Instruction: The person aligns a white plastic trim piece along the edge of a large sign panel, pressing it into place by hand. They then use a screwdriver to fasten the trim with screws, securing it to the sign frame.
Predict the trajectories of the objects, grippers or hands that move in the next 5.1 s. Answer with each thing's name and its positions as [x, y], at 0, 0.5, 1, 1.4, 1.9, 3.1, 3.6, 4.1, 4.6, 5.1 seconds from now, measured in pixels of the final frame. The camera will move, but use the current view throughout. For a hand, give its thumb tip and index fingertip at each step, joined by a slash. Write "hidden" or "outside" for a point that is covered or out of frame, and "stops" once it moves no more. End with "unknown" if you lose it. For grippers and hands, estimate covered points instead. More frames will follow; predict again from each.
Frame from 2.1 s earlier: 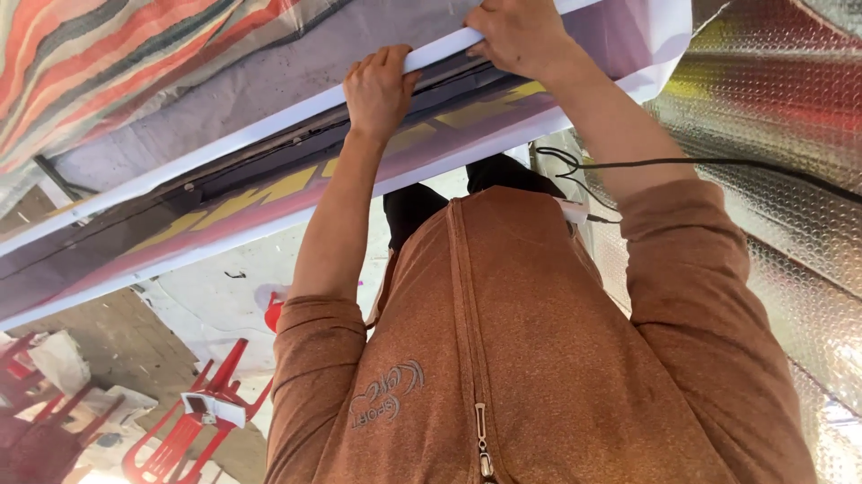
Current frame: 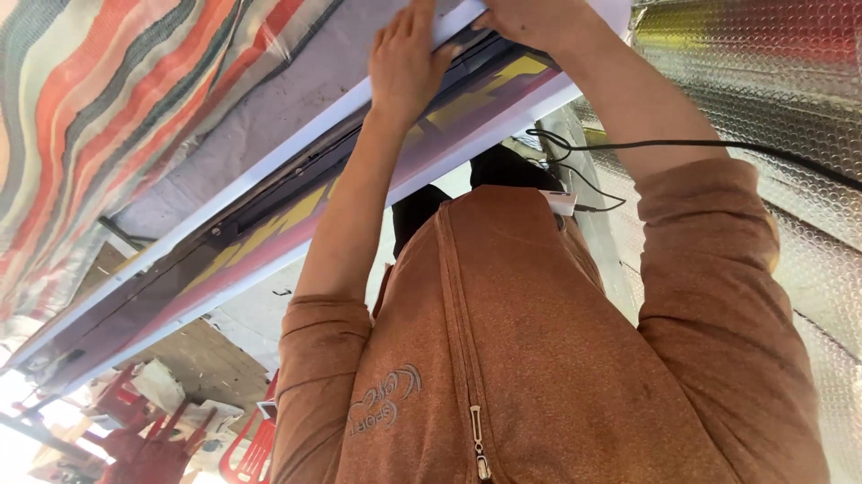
left hand: [456, 46]/outside [455, 45]/[444, 28] [453, 43]/[437, 31] [459, 37]/[437, 32] [426, 48]/[441, 17] [226, 265]/[202, 258] [150, 359]/[127, 358] [86, 399]/[71, 404] outside outside

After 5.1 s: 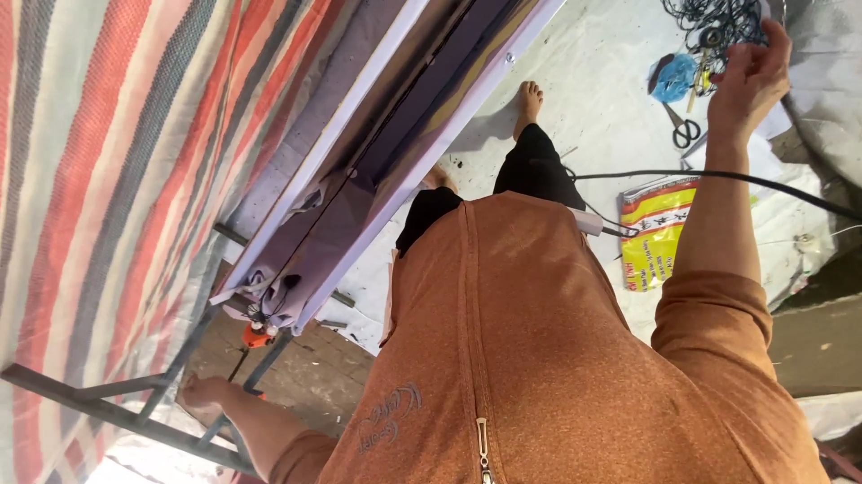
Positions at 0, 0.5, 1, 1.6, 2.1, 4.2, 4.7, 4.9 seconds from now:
orange and blue screwdriver: [253, 394] hidden outside outside outside outside outside outside
orange tape measure: [257, 336] [226, 274] outside outside hidden outside stops
left hand: [184, 386]/[186, 367] [104, 394]/[101, 363] outside outside outside outside outside outside
right hand: [748, 46]/[761, 20] outside outside outside outside outside outside unknown

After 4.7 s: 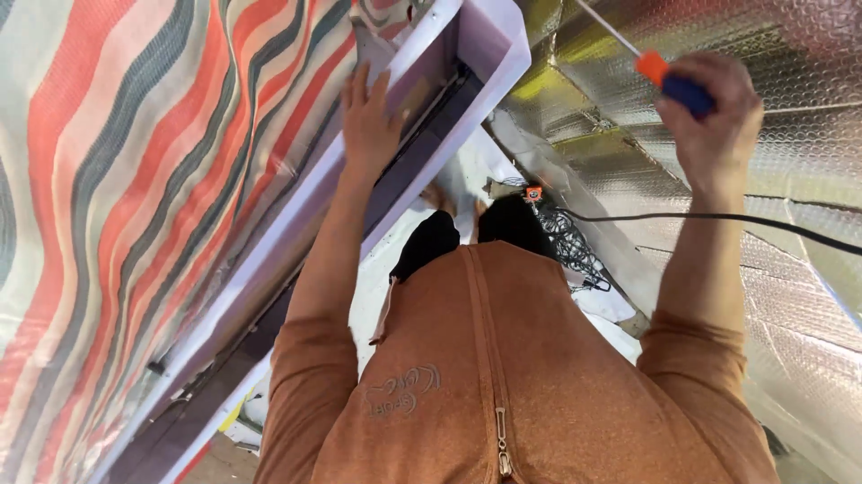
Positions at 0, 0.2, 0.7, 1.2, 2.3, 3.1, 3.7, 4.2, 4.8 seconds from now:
orange and blue screwdriver: [655, 69] [578, 26] outside outside outside outside outside outside outside
left hand: [400, 111]/[388, 75] [425, 79]/[407, 28] [432, 76]/[427, 19] [435, 83]/[427, 17] [435, 86]/[428, 22] [435, 83]/[433, 27] [444, 34]/[449, 42] [444, 23]/[457, 33] [450, 25]/[461, 37]
right hand: [661, 103]/[676, 65] [596, 37]/[617, 10] outside outside outside outside outside outside outside

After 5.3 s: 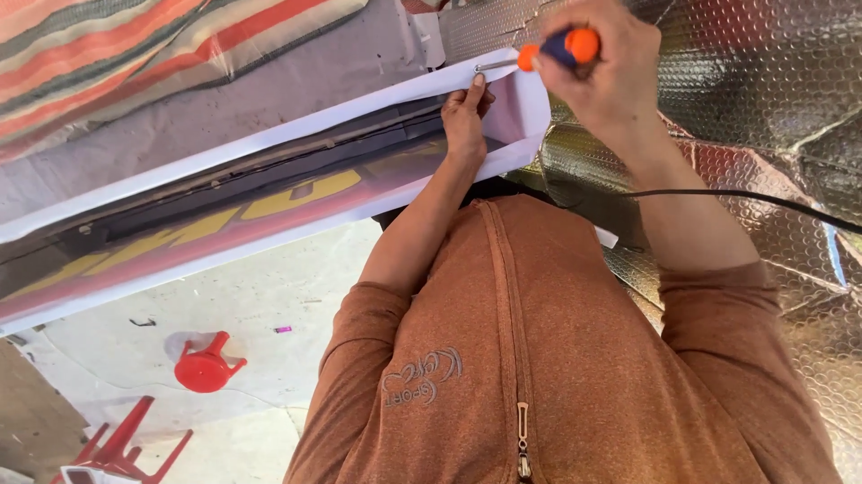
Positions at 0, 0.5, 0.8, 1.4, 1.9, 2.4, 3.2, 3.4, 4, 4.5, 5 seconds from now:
orange and blue screwdriver: [531, 58] [545, 77] [580, 68] [569, 64] [557, 61] [563, 64] [565, 83] [544, 110] [533, 180] [534, 209] [537, 206]
small metal screw: hidden hidden hidden hidden hidden hidden [395, 69] [387, 69] [396, 71] [415, 95] [426, 90]
left hand: [480, 77]/[486, 93] [466, 70]/[474, 56] [468, 68]/[469, 65] [462, 77]/[463, 68] [468, 65]/[468, 62] [462, 60]/[453, 67] [390, 78]/[386, 64] [384, 70]/[381, 57] [389, 67]/[396, 59] [405, 88]/[411, 80] [418, 82]/[423, 74]
right hand: [533, 52]/[552, 40] [557, 96]/[567, 69] [594, 84]/[608, 59] [580, 75]/[590, 49] [555, 65]/[567, 50] [561, 70]/[572, 53] [587, 98]/[609, 75] [571, 127]/[590, 111] [569, 206]/[579, 199] [569, 236]/[572, 228] [566, 232]/[573, 225]

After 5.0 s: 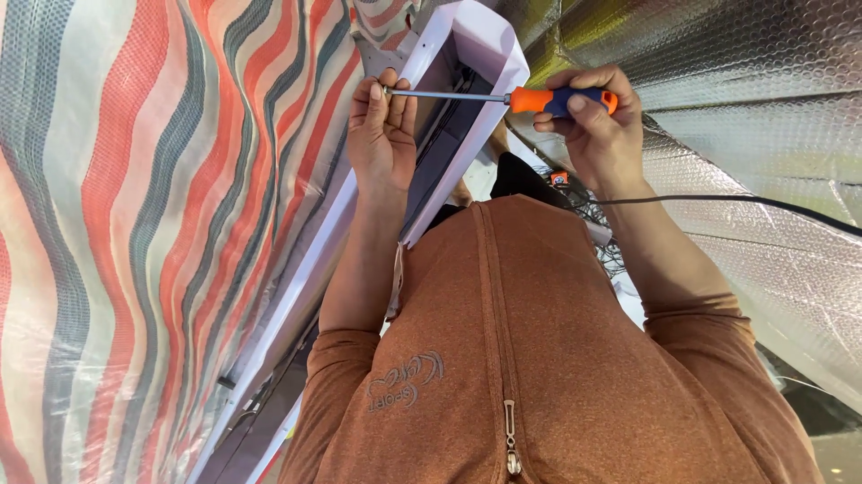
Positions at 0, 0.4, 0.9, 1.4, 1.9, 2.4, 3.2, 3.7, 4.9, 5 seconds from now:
orange and blue screwdriver: [528, 100] [516, 101] [517, 87] [565, 47] [553, 27] [552, 4] outside outside outside outside
small metal screw: [385, 90] [381, 72] [408, 60] outside [441, 32] [442, 47] [446, 37] [439, 33] [430, 33] [426, 32]
left hand: [375, 90]/[375, 81] [370, 74]/[368, 60] [357, 68]/[386, 14] [426, 62]/[441, 63] [438, 63]/[450, 62] [444, 58]/[455, 54] [450, 54]/[461, 49] [455, 48]/[461, 41] [449, 53]/[445, 45] [438, 33]/[434, 29]
right hand: [570, 99]/[575, 89] [536, 119]/[541, 93] [503, 114]/[501, 98] [549, 76]/[552, 58] [549, 49]/[547, 28] [550, 17]/outside outside outside outside outside

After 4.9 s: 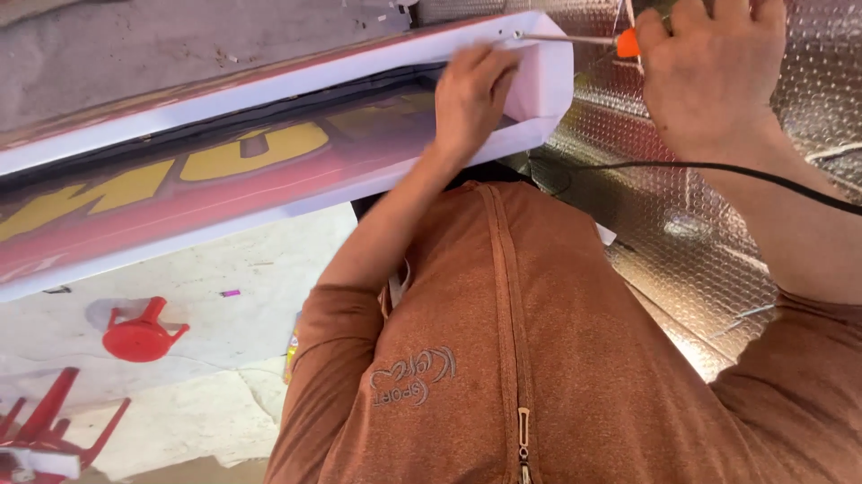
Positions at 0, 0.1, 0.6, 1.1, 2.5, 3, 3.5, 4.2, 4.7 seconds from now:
orange and blue screwdriver: [626, 43] [624, 44] [634, 43] [569, 46] hidden hidden hidden [545, 2] [530, 18]
small metal screw: [516, 35] [515, 29] [512, 0] [540, 54] hidden hidden [508, 31] stops
left hand: [509, 68]/[515, 59] [516, 38]/[519, 33] [499, 3]/outside [526, 53]/[505, 29] [501, 52]/[512, 62] [502, 53]/[512, 63] [503, 53]/[512, 58] [501, 46]/[511, 55] [483, 69]/[487, 71]
right hand: [670, 36]/[654, 15] [663, 33]/[649, 12] [611, 57]/[642, 50] [521, 63]/[534, 49] unknown

